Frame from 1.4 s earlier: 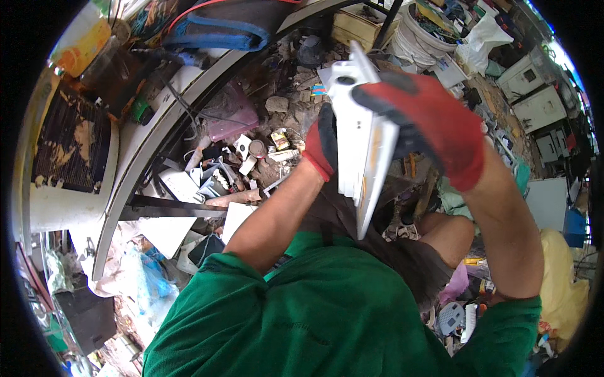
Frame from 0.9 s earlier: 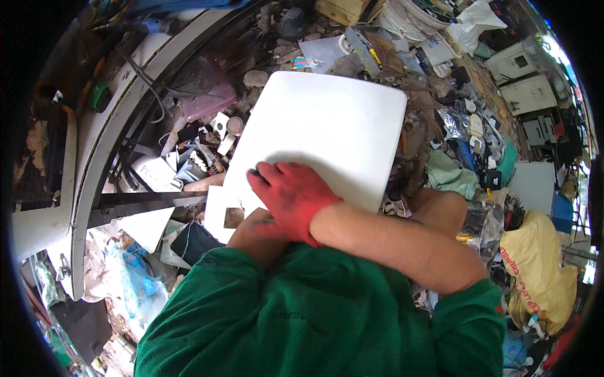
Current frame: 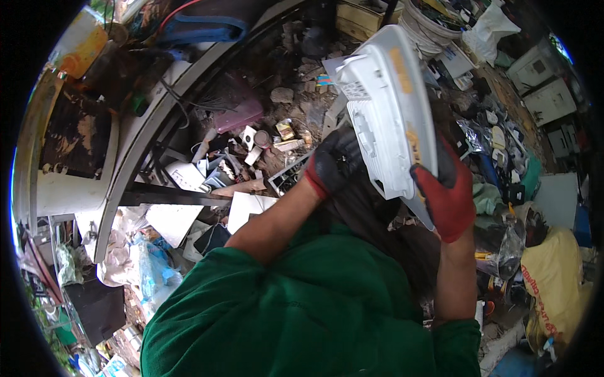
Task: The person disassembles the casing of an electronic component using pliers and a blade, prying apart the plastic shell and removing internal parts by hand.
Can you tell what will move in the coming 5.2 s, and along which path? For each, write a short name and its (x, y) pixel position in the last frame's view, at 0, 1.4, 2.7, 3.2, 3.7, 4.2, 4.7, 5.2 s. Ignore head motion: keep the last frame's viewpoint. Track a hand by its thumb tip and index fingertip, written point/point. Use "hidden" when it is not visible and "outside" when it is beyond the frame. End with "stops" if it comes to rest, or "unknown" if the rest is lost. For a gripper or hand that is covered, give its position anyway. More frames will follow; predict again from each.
white electronic device casing: (394, 123) (408, 170) (385, 165) (418, 174) stops
red and black work glove: (448, 193) (440, 247) (420, 221) (403, 204) (383, 209) (397, 222) (350, 151) (389, 168)
left hand: (337, 132)/(358, 129) outside (353, 183)/(357, 175) (388, 108)/(387, 133) (384, 116)/(372, 128) (406, 159)/(387, 169) (335, 75)/(328, 88) (336, 90)/(364, 103)
right hand: (417, 172)/(425, 136) (422, 222)/(435, 189) (415, 196)/(421, 180) (381, 179)/(391, 142) (381, 174)/(387, 149) (390, 196)/(389, 178) (393, 249)/(399, 217) (391, 174)/(410, 157)

